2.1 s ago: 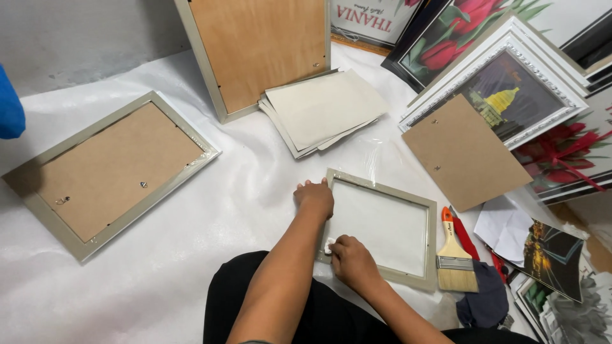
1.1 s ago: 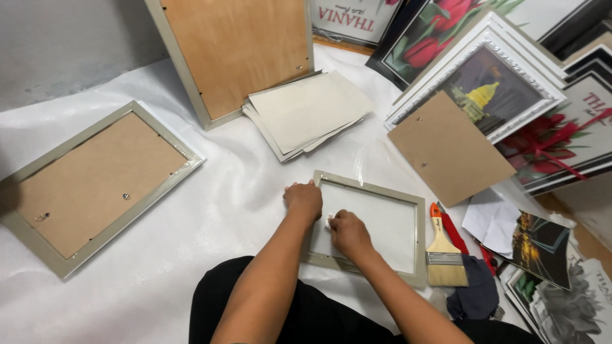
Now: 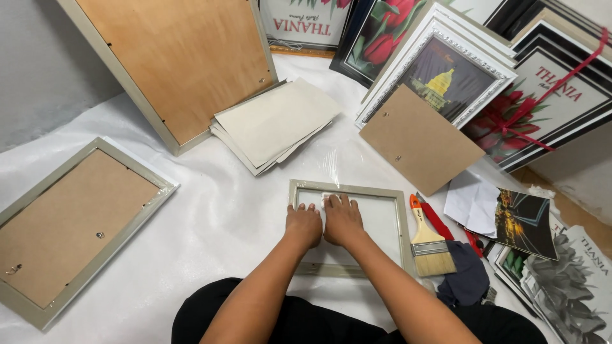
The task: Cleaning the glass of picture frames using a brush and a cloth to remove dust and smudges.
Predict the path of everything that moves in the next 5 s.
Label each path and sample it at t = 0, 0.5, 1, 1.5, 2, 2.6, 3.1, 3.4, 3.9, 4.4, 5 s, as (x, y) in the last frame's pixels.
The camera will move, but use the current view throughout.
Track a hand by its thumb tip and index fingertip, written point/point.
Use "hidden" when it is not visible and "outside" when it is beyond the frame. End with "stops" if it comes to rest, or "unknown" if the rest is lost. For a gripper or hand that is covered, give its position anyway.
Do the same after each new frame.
small white wiping cloth: (328, 197) (336, 252) (342, 215) (342, 202) (355, 255) (363, 197) (367, 241) (370, 246) (377, 199) (385, 252) (386, 226)
left hand: (313, 228)/(315, 215) (313, 235)/(312, 229) (331, 239)/(327, 242) (330, 241)/(330, 243) (332, 241)/(328, 243) (333, 242)/(332, 243) (338, 243)/(334, 233) (336, 245)/(338, 220) (333, 242)/(336, 224) stops
right hand: (330, 225)/(329, 202) (339, 279)/(336, 257) (346, 243)/(344, 216) (350, 227)/(343, 207) (362, 280)/(359, 266) (369, 224)/(363, 202) (370, 268)/(368, 248) (367, 274)/(371, 252) (375, 229)/(375, 201) (396, 281)/(383, 257) (396, 257)/(385, 228)

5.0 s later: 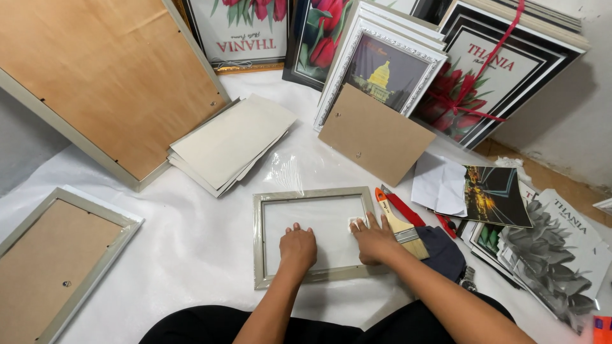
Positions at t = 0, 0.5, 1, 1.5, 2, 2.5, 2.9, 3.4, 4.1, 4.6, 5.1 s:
small white wiping cloth: (355, 224) (349, 199) (355, 244) (343, 211) (340, 206) (340, 251) (329, 225) (323, 198) (328, 250) (323, 222) (314, 208)
left hand: (305, 246)/(307, 233) (307, 241)/(304, 237) (305, 246)/(307, 233) (306, 240)/(304, 238) (305, 244)/(306, 238) (306, 244)/(306, 233) (307, 241)/(306, 235) (307, 240)/(305, 236) (310, 251)/(308, 225) (306, 239)/(303, 245) (304, 240)/(303, 242)
right hand: (368, 252)/(355, 226) (361, 223)/(349, 202) (368, 271)/(353, 248) (358, 240)/(345, 213) (350, 232)/(342, 208) (354, 284)/(340, 254) (341, 258)/(330, 226) (329, 229)/(323, 201) (335, 280)/(329, 252) (326, 251)/(320, 222) (323, 235)/(313, 211)

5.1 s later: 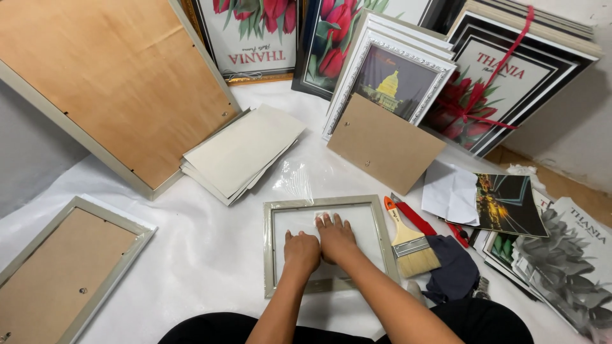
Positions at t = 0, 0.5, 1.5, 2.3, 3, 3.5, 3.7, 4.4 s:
small white wiping cloth: (320, 218) (330, 266) (307, 210) (299, 236) hidden hidden hidden (339, 264)
left hand: (310, 249)/(309, 251) (311, 270)/(309, 253) (288, 253)/(287, 252) (290, 239)/(284, 224) (281, 236)/(281, 218) (289, 241)/(279, 219) (285, 229)/(277, 215) (293, 242)/(286, 224)
right hand: (329, 245)/(319, 220) (338, 298)/(330, 268) (316, 241)/(306, 215) (305, 268)/(297, 238) (298, 280)/(291, 255) (294, 280)/(294, 258) (289, 256)/(287, 236) (361, 288)/(340, 263)

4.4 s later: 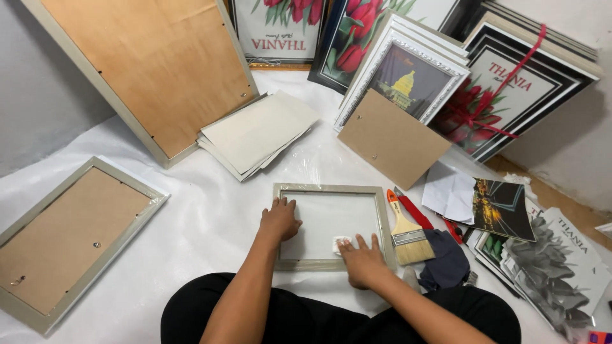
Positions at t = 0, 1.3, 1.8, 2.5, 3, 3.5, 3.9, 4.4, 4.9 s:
small white wiping cloth: (340, 245) (331, 233) (338, 237) (347, 241) (311, 239) (332, 239) (348, 240) (294, 238) (299, 225)
left hand: (298, 222)/(292, 205) (351, 271)/(334, 243) (368, 268)/(342, 239) (377, 277)/(349, 244) (341, 267)/(310, 242) (391, 281)/(361, 242) (373, 272)/(345, 241) (328, 262)/(296, 258) (391, 272)/(361, 236)
right hand: (359, 268)/(341, 245) (355, 237)/(359, 237) (347, 218)/(352, 220) (355, 224)/(354, 217) (357, 226)/(354, 219) (355, 222)/(355, 215) (352, 219)/(356, 215) stops

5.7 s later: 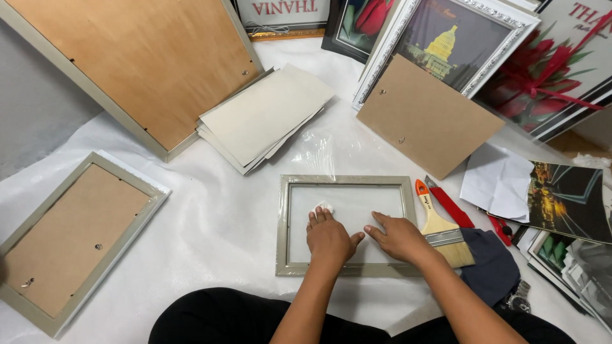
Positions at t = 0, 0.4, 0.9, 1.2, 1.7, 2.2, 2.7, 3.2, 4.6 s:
small white wiping cloth: (323, 208) (340, 244) (365, 245) (375, 241) (303, 248) (353, 249) (369, 220) (382, 195) (340, 238)
left hand: (362, 234)/(325, 213) (385, 272)/(346, 257) (405, 290)/(367, 252) (412, 288)/(379, 242) (343, 272)/(308, 254) (398, 286)/(354, 251) (416, 273)/(384, 227) (389, 227)/(382, 200) (392, 286)/(338, 242)
right hand: (372, 228)/(376, 216) (369, 228)/(377, 218) (371, 225)/(378, 220) (376, 222)/(377, 221) (376, 234)/(381, 222) (372, 230)/(380, 222) (380, 221)/(385, 214) (387, 202)/(394, 202) (387, 227)/(386, 215)

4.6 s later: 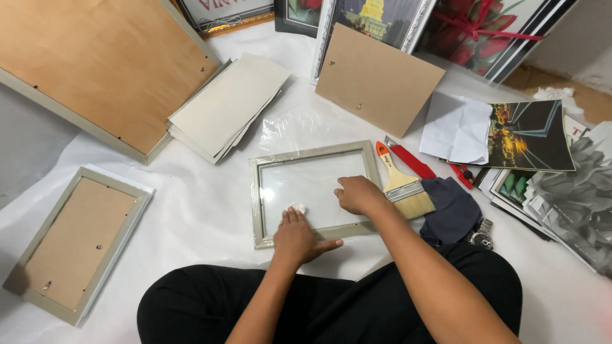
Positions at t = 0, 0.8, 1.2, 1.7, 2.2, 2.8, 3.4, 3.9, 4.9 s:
small white wiping cloth: (297, 208) (331, 202) (294, 204) (308, 213) (294, 202) (273, 191) (262, 176) (269, 217) (348, 170)
left hand: (345, 242)/(299, 212) (369, 240)/(329, 204) (318, 235)/(295, 207) (269, 219)/(256, 184) (251, 198)/(240, 172) (247, 206)/(244, 180) stops
right hand: (341, 191)/(343, 182) (346, 187)/(349, 179) (346, 192)/(348, 181) (315, 226)/(311, 207) (292, 230)/(296, 209) (268, 216)/(275, 198) (256, 198)/(268, 185) (260, 240)/(271, 225) (340, 189)/(351, 175)

